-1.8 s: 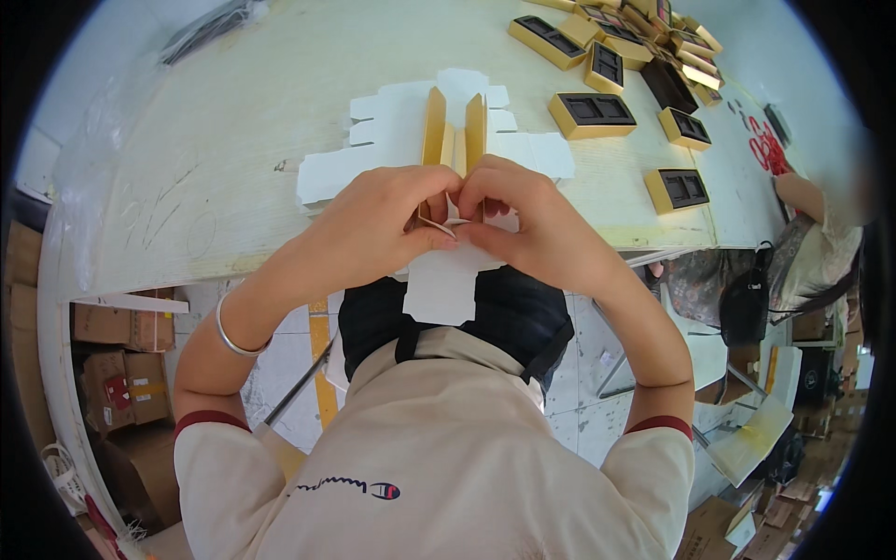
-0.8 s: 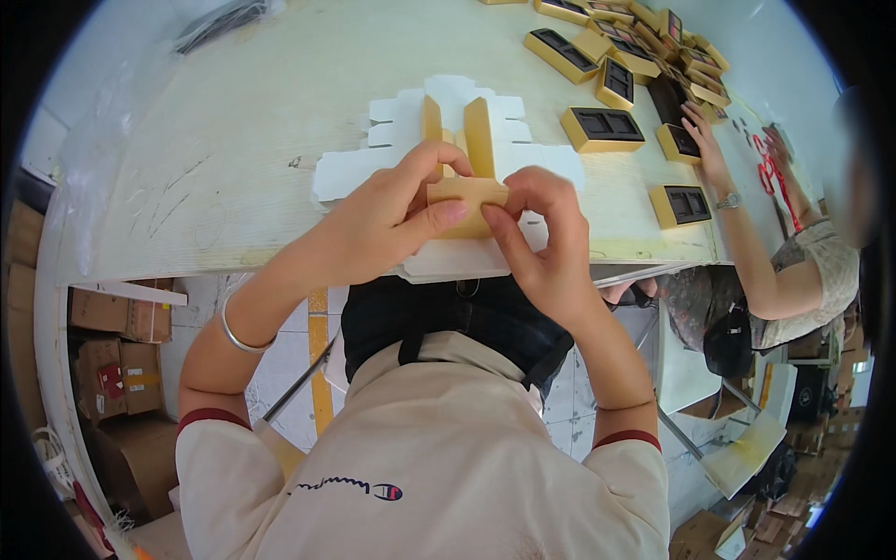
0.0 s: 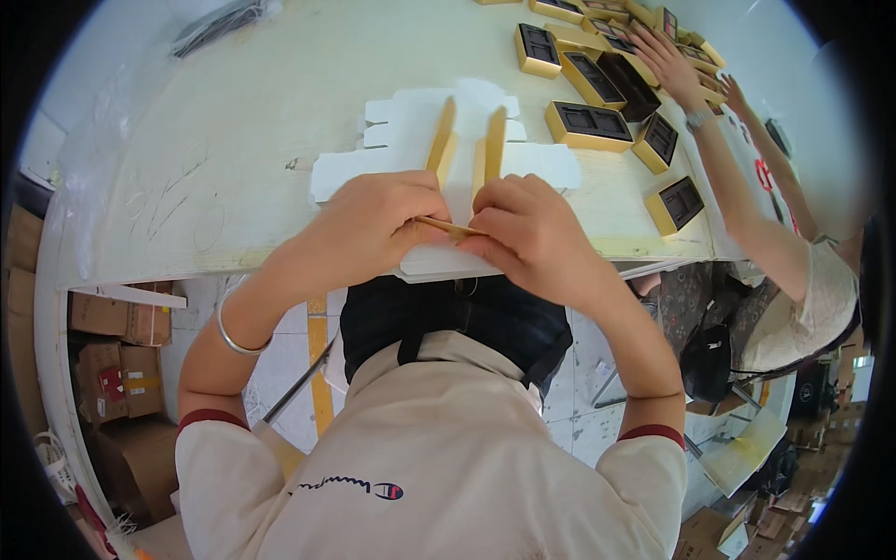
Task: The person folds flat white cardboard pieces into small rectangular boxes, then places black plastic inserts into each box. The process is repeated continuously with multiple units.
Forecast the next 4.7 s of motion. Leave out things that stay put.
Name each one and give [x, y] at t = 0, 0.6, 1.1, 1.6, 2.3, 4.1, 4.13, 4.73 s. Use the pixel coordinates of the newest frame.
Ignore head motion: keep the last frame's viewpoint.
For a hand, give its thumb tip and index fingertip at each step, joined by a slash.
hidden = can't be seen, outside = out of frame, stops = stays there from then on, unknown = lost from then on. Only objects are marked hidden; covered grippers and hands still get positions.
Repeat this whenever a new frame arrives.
gold and white cardboard box: [462, 175] [444, 192] [459, 202] [457, 175] [459, 173] [483, 159] stops
stack of black plastic inserts: [629, 87] [629, 87] [629, 87] [629, 87] [629, 87] [629, 87] [629, 87] [636, 67]
left hand: [437, 239]/[432, 227] [412, 237]/[427, 217] [394, 255]/[426, 215] [434, 247]/[432, 224] [462, 230]/[441, 229] [430, 204]/[446, 139] [429, 205]/[445, 142] [417, 225]/[433, 159]
right hand: [468, 255]/[476, 238] [509, 235]/[494, 209] [498, 267]/[486, 221] [481, 247]/[490, 218] [485, 271]/[482, 236] [607, 120]/[611, 103] [605, 116]/[608, 99] [643, 93]/[651, 78]

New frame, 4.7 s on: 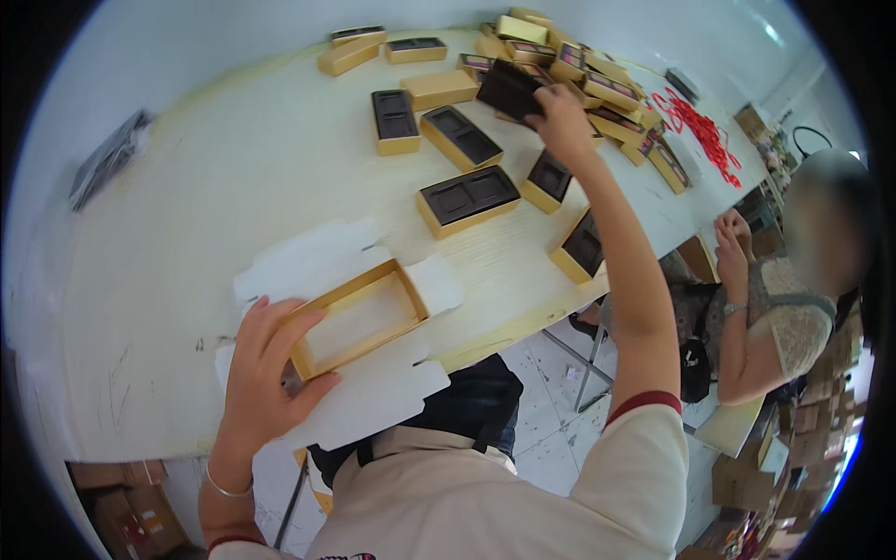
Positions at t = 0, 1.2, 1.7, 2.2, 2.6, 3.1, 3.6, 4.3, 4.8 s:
gold and white cardboard box: [354, 319] [359, 302] [376, 308] [368, 316] [357, 321] [359, 318] [490, 135] stops
gold and white cardboard box: [357, 367] [357, 367] [357, 367] [357, 367] [357, 367] [357, 367] [339, 329] [337, 331] [332, 307]
black plastic insert: [512, 88] [442, 245] [381, 285] [369, 294] [359, 302] [358, 301] [409, 231] [491, 129] [491, 129]
stack of black plastic inserts: [512, 94] [334, 190] stops
left hand: [325, 378]/[314, 317] [331, 375]/[290, 279] [332, 377]/[325, 287] [358, 370]/[336, 284] [362, 373]/[341, 284] [353, 367]/[337, 285] [337, 440]/[318, 373] [312, 375]/[313, 354] [303, 365]/[310, 342]
right hand: [528, 119]/[532, 99] [416, 304]/[418, 295] [344, 318]/[387, 250] [425, 344]/[390, 314] [418, 342]/[407, 319] [394, 387]/[383, 314] [457, 319]/[443, 231] [402, 356]/[375, 339] [383, 332]/[374, 320]

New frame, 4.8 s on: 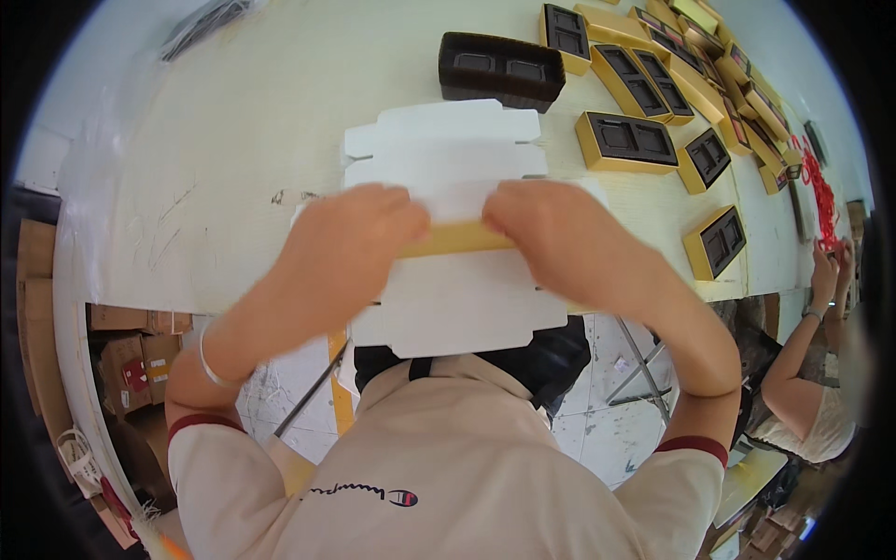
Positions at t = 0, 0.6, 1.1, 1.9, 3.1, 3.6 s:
gold and white cardboard box: [451, 196] [442, 242] [477, 204] [461, 170] [469, 262] [459, 244]
left hand: [398, 248]/[416, 225] [402, 249]/[369, 74] [462, 224]/[492, 169] [423, 215]/[426, 203] [425, 354]/[454, 289] [472, 317]/[456, 308]
right hand: [505, 241]/[500, 225] [481, 350]/[465, 288] [500, 247]/[513, 245] [513, 202]/[504, 189] [499, 319]/[506, 305] [515, 346]/[498, 296]

